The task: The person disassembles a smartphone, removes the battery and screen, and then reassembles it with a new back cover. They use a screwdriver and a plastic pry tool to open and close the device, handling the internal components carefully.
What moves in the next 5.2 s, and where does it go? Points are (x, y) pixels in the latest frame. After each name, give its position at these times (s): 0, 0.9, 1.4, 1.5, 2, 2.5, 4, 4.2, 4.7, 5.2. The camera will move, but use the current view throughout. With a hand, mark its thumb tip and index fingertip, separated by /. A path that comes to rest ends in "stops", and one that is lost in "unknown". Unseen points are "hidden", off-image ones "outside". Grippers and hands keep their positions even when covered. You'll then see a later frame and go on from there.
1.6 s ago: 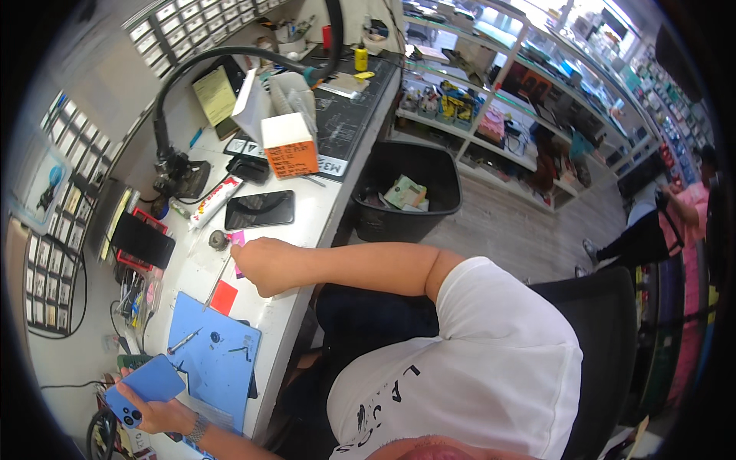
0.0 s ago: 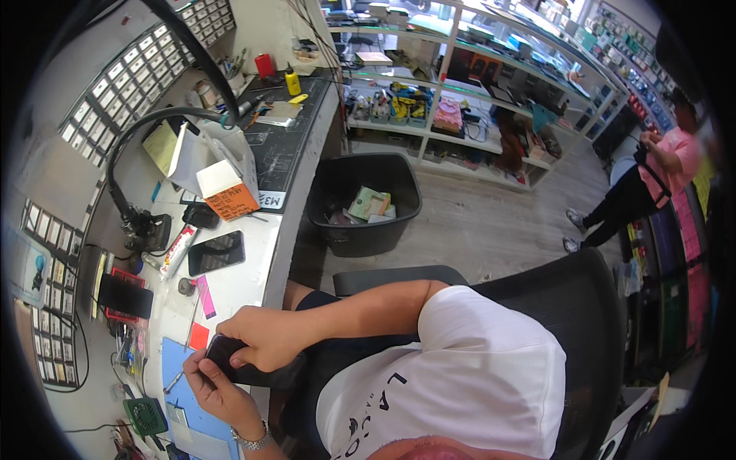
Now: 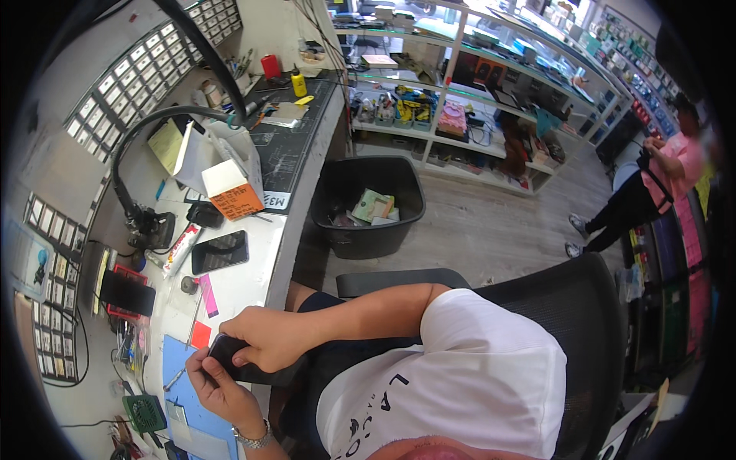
blue smartphone with black screen: (229, 353) (239, 363) (224, 363) (224, 373) (224, 419) (237, 423) (245, 422) stops
white cardboard box with orange label: (232, 190) (232, 190) (232, 190) (232, 190) (232, 190) (232, 184) (169, 247) stops
left hand: (205, 361)/(204, 349) (204, 372)/(215, 351) (210, 361)/(204, 360) (205, 370)/(198, 370) (187, 423)/(183, 410) (201, 427)/(199, 417) (209, 421)/(211, 415) stops
right hand: (240, 361)/(240, 348) (232, 349)/(212, 337) (217, 338)/(198, 325) (211, 280)/(197, 257) (238, 175)/(270, 136) (236, 187)/(257, 139) (133, 309)/(134, 270) (133, 310)/(134, 270) (132, 302)/(132, 260) (149, 282)/(143, 286)

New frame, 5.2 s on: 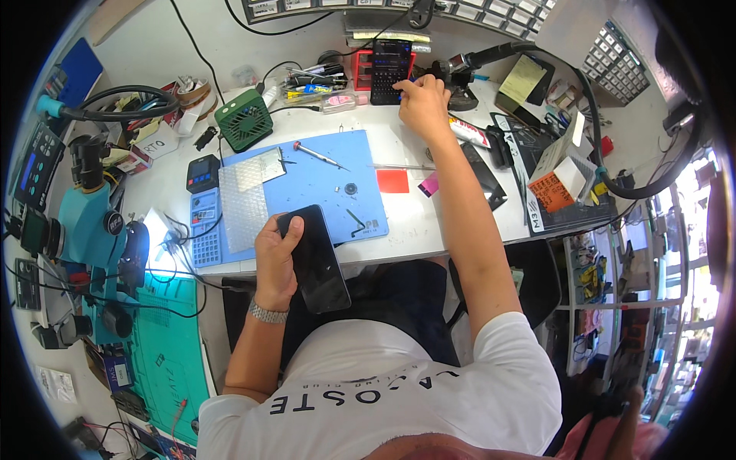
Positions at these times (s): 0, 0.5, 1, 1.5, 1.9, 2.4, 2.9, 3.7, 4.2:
right hand: (406, 97)/(398, 89) (406, 87)/(403, 82) (398, 116)/(390, 108) (399, 116)/(391, 108) (398, 118)/(392, 111) (403, 95)/(403, 72) (403, 94)/(407, 65) (400, 93)/(403, 59) (403, 85)/(407, 51)

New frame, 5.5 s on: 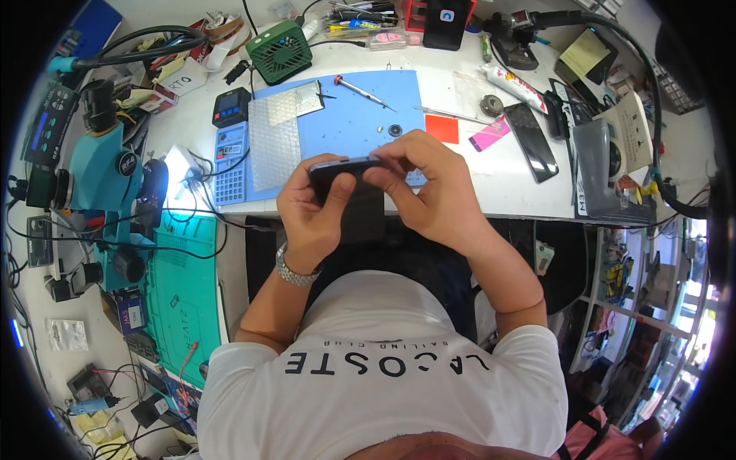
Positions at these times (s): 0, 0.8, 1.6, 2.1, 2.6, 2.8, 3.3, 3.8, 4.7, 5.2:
blue smartphone with black screen: (351, 195) (379, 196) (357, 207) (359, 212) (368, 212) (372, 213) (375, 217) (377, 220) (390, 206) (391, 207)
strip of clear tape: hidden hidden hidden hidden hidden (632, 206) hidden hidden (430, 203) (425, 200)
left hand: (348, 178)/(342, 160) (373, 185)/(371, 168) (348, 162)/(352, 151) (355, 171)/(360, 158) (369, 172)/(371, 158) (375, 175)/(379, 161) (388, 198)/(359, 155) (389, 184)/(387, 171) (423, 220)/(397, 192) (418, 207)/(398, 193)
right hand: (378, 178)/(381, 158) (404, 183)/(413, 174) (623, 189)/(615, 184) (615, 181)/(614, 178) (635, 186)/(631, 184) (634, 212)/(630, 212) (616, 222)/(613, 223) (569, 222)/(566, 222) (436, 209)/(448, 212) (430, 206)/(444, 211)

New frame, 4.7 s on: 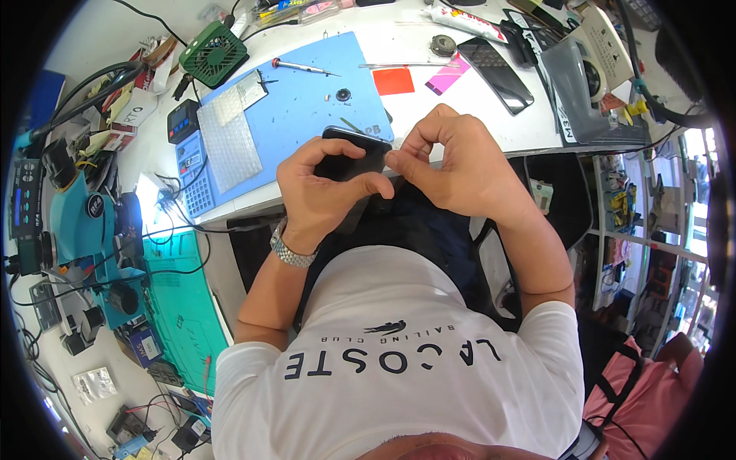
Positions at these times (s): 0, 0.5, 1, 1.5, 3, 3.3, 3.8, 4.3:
blue smartphone with black screen: (351, 172) (350, 173) (346, 177) (342, 176) (276, 198) (284, 192) (296, 186) (295, 196)
left hand: (389, 179)/(354, 156) (380, 166)/(356, 157) (369, 156)/(353, 155) (367, 164)/(344, 162) (291, 177)/(268, 178) (303, 171)/(279, 173) (315, 167)/(289, 165) (298, 163)/(278, 163)
right hand: (396, 163)/(412, 164) (390, 162)/(409, 164) (394, 158)/(412, 163) (398, 163)/(408, 162) (397, 26)/(404, 2) (453, 124)/(462, 106) (470, 137)/(488, 125) (613, 106)/(609, 108)

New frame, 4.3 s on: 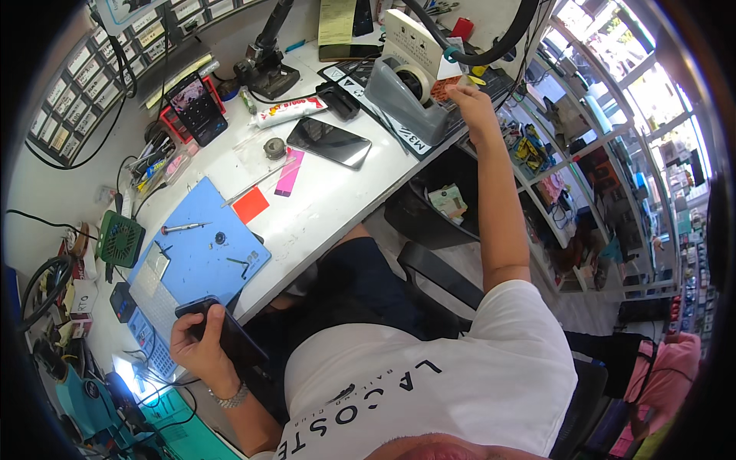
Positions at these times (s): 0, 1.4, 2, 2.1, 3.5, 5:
blue smartphone with black screen: (224, 335) (230, 324) (240, 303) (239, 302) (235, 315) (241, 302)
strip of clear tape: hidden (455, 124) (277, 260) (267, 268) (241, 280) (230, 266)
left hand: (213, 309)/(200, 316) (234, 301)/(219, 311) (242, 285)/(228, 287) (242, 287)/(227, 288) (240, 294)/(225, 308) (227, 284)/(209, 273)
right hand: (447, 89)/(446, 91) (461, 126)/(460, 129) (290, 247)/(296, 243) (280, 256)/(286, 253) (259, 271)/(254, 272) (234, 273)/(242, 266)

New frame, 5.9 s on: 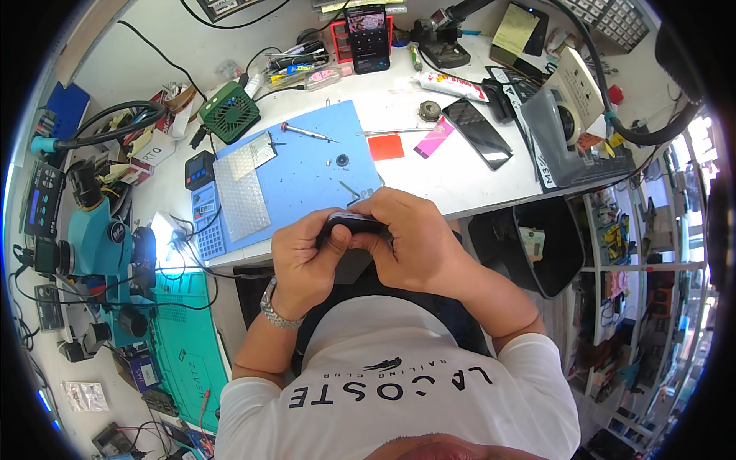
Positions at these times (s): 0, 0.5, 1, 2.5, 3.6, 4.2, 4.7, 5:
blue smartphone with black screen: (354, 233) (335, 162) (311, 163) (278, 200) (341, 186) (334, 189) (330, 191) (340, 211)
strip of clear tape: hidden hidden hidden (576, 141) (413, 220) (378, 239) (382, 252) hidden
left hand: (346, 226)/(345, 214) (324, 230)/(286, 208) (328, 199)/(306, 170) (296, 240)/(252, 179) (366, 235)/(360, 194) (378, 242)/(361, 199) (372, 255)/(345, 202) (378, 293)/(341, 217)
right hand: (358, 238)/(361, 217) (386, 173)/(392, 168) (381, 193)/(383, 185) (590, 143)/(583, 137) (434, 224)/(437, 221) (394, 236)/(397, 233) (394, 253)/(394, 244) (386, 280)/(388, 261)

